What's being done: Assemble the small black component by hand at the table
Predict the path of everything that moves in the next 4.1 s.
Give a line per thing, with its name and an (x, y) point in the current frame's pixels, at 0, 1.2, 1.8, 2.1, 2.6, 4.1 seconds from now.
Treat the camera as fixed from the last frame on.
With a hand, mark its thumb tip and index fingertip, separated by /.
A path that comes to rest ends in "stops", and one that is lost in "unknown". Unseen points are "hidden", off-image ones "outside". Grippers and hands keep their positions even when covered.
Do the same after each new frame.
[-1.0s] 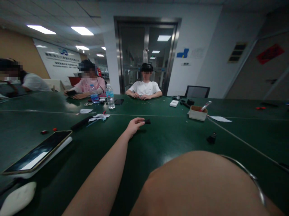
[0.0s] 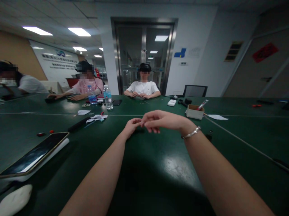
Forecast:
left hand: (143, 123)/(142, 121) (146, 125)/(147, 126) (145, 125)/(146, 124) stops
right hand: (146, 129)/(144, 129) (151, 128)/(150, 124) stops

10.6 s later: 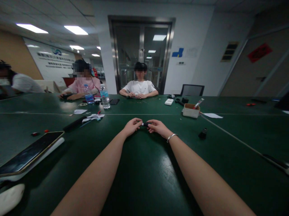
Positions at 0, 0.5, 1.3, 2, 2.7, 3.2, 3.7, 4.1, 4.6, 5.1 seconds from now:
left hand: (142, 123)/(142, 122) (143, 124)/(142, 122) (143, 124)/(142, 128) (142, 121)/(141, 128) (141, 118)/(139, 126) (139, 117)/(139, 125) unknown

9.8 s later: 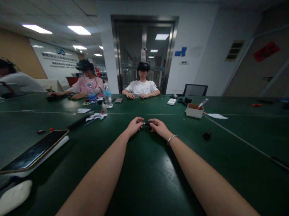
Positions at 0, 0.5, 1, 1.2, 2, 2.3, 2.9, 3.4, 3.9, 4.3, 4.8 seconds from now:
left hand: (143, 123)/(144, 120) (144, 122)/(144, 122) (145, 123)/(145, 123) (146, 124)/(144, 124) (146, 122)/(144, 126) (146, 124)/(145, 122) stops

